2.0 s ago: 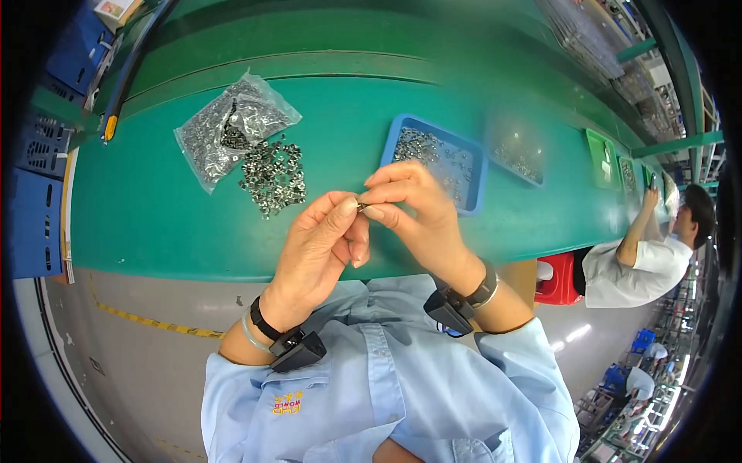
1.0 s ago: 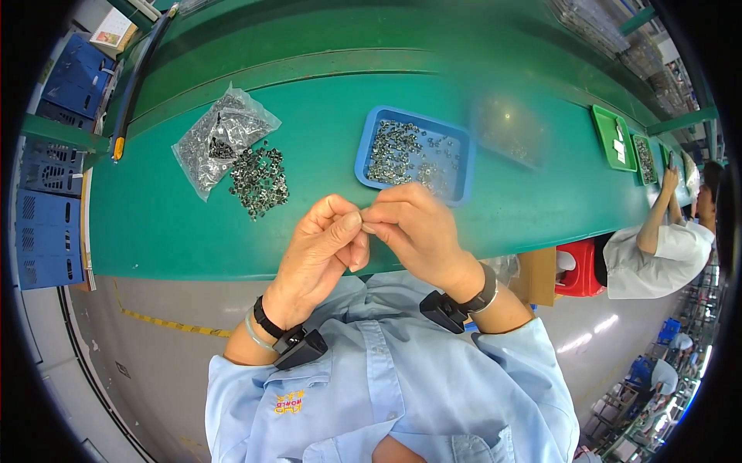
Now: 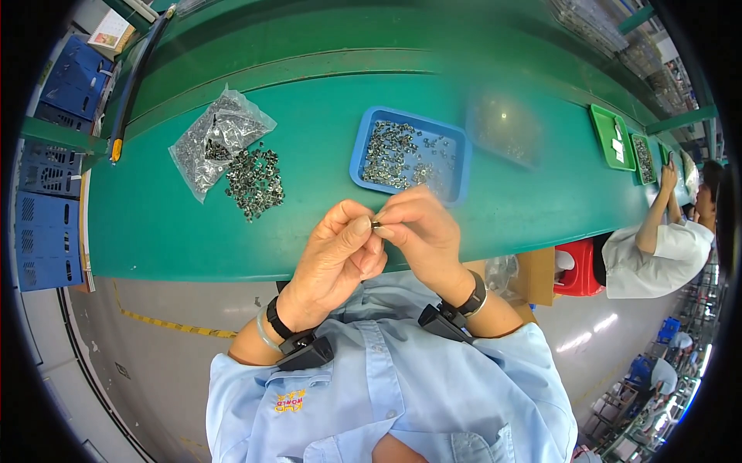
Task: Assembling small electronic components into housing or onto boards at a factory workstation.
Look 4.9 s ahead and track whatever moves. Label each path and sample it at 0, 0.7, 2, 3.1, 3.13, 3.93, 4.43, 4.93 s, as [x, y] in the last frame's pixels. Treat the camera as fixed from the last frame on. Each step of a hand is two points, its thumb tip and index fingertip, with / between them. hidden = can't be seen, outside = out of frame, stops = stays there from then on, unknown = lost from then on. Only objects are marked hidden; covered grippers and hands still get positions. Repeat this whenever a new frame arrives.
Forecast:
left hand: [356, 218]/[367, 221] [355, 213]/[364, 222] [365, 212]/[373, 221] [364, 208]/[374, 217] [364, 209]/[374, 217] [307, 212]/[317, 197] [259, 213]/[268, 190] [272, 212]/[283, 198]
right hand: [378, 229]/[384, 220] [375, 230]/[380, 219] [383, 226]/[386, 218] [381, 222]/[385, 212] [381, 222]/[384, 211] [372, 159]/[367, 148] [314, 161]/[305, 154] [313, 166]/[311, 157]

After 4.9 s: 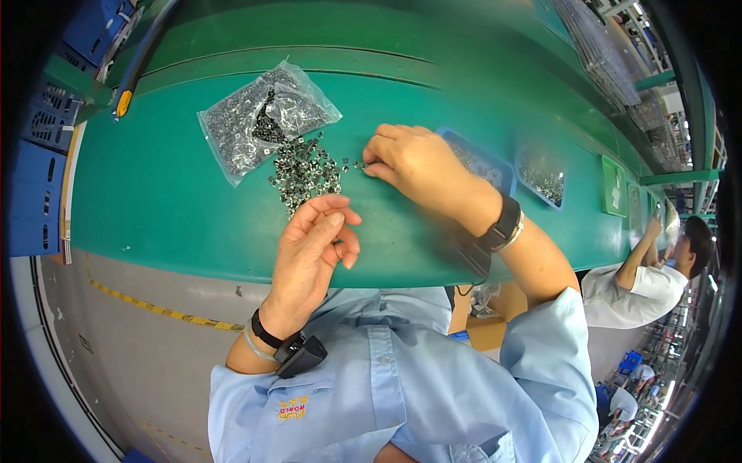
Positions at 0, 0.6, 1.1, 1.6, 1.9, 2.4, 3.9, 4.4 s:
small black and silver component: [364, 166] [386, 195] [385, 196] [399, 217] [408, 225] [434, 233] [439, 242] [447, 240]
left hand: [335, 214]/[346, 200] [374, 195]/[381, 201] [374, 192]/[381, 198] [386, 212]/[398, 217] [395, 218]/[405, 222] [426, 227]/[428, 230] [433, 235]/[432, 240] [441, 237]/[441, 241]
right hand: [375, 171]/[374, 160] [395, 205]/[394, 191] [395, 202]/[393, 186] [407, 226]/[412, 213] [414, 232]/[423, 223] [431, 238]/[441, 229] [437, 249]/[443, 240] [443, 246]/[450, 237]

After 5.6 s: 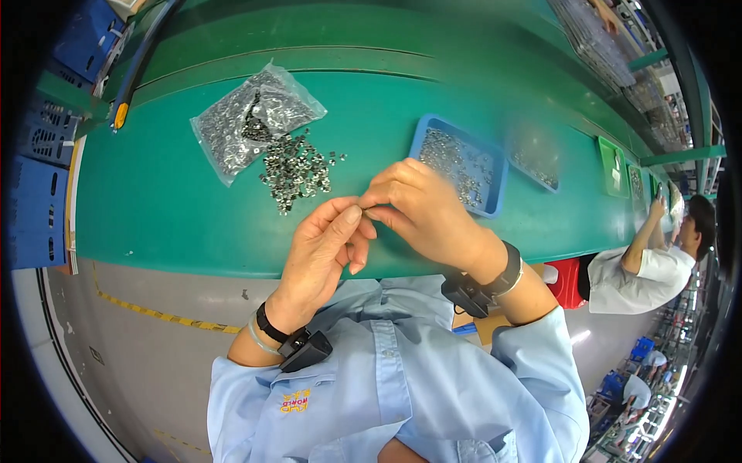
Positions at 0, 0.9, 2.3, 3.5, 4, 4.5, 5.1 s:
small black and silver component: [362, 208] [417, 215] [419, 221] [429, 231] [430, 231] hidden hidden
left hand: [353, 211]/[367, 207] [401, 217]/[409, 210] [406, 214]/[411, 219] [415, 219]/[417, 229] [414, 214]/[418, 230] [404, 214]/[409, 218] [337, 211]/[347, 210]
right hand: [376, 215]/[369, 201] [419, 225]/[423, 207] [416, 233]/[425, 223] [428, 239]/[431, 228] [426, 237]/[432, 230] [447, 203]/[450, 194] [354, 168]/[353, 156]

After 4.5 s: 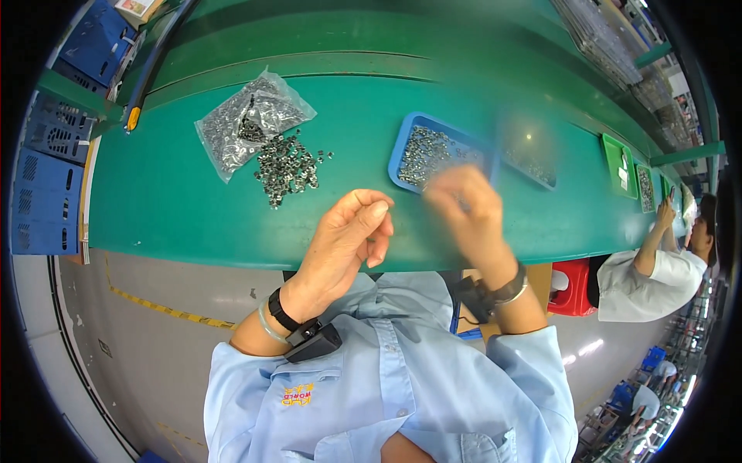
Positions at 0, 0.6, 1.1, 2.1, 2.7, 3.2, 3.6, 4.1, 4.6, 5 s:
small black and silver component: [329, 154] [333, 158] [369, 204] [385, 210] [401, 219] [410, 213] [408, 223] [409, 225] [412, 222] hidden
left hand: [382, 206]/[388, 211] [320, 203]/[331, 204] [357, 197]/[372, 207] [373, 203]/[386, 211] [388, 212]/[392, 222] [394, 206]/[400, 218] [392, 212]/[402, 220] [396, 216]/[397, 225] [400, 211]/[402, 225] [360, 217]/[370, 224]
right hand: [430, 197]/[432, 187] [341, 165]/[340, 153] [378, 214]/[378, 201] [393, 218]/[398, 210] [401, 229]/[409, 219] [410, 224]/[416, 216] [409, 232]/[416, 222] [408, 236]/[411, 225] [410, 231]/[415, 222] [428, 163]/[428, 151]

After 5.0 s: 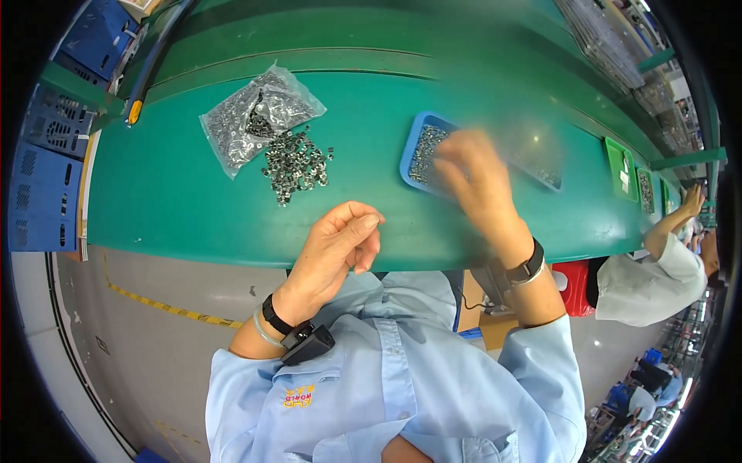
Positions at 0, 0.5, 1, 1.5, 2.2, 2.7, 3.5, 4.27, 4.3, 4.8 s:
small black and silver component: [330, 149] [333, 150] [365, 180] [406, 219] [412, 215] [418, 226] [423, 232] [427, 230] [428, 230] [425, 224]
left hand: [371, 216]/[380, 223] [331, 213]/[342, 215] [377, 207]/[384, 208] [391, 213]/[402, 219] [401, 212]/[406, 219] [405, 220]/[407, 228] [406, 222]/[415, 226] [413, 220]/[415, 230] [413, 219]/[415, 230] [416, 220]/[419, 225]
right hand: [439, 163]/[439, 150] [347, 157]/[340, 148] [396, 221]/[370, 185] [410, 228]/[415, 194] [413, 228]/[419, 217] [415, 238]/[422, 226] [422, 239]/[427, 230] [423, 237]/[428, 230] [424, 237]/[429, 229] [424, 231]/[430, 221]

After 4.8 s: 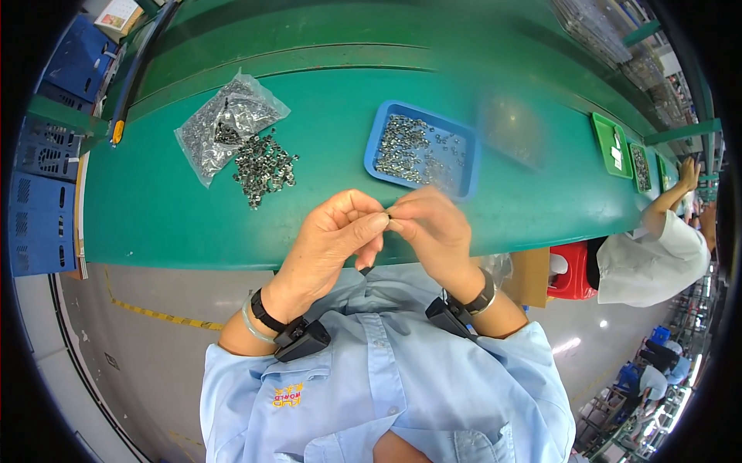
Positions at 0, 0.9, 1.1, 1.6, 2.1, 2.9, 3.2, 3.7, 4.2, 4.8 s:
small black and silver component: [296, 156] [301, 171] [320, 195] [357, 207] [373, 222] [382, 219] [382, 222] [379, 212] [382, 214] [387, 213]
left hand: [379, 213]/[384, 217] [295, 208]/[306, 207] [310, 197]/[321, 197] [345, 205]/[354, 211] [357, 212]/[367, 216] [363, 209]/[374, 216] [365, 210]/[375, 217] [365, 202]/[373, 213] stops
right hand: [391, 223]/[396, 213] [318, 173]/[313, 163] [336, 201]/[331, 188] [367, 218]/[369, 205] [380, 229]/[382, 218] [386, 227]/[390, 216] [388, 228]/[390, 216] [387, 220]/[391, 208] stops

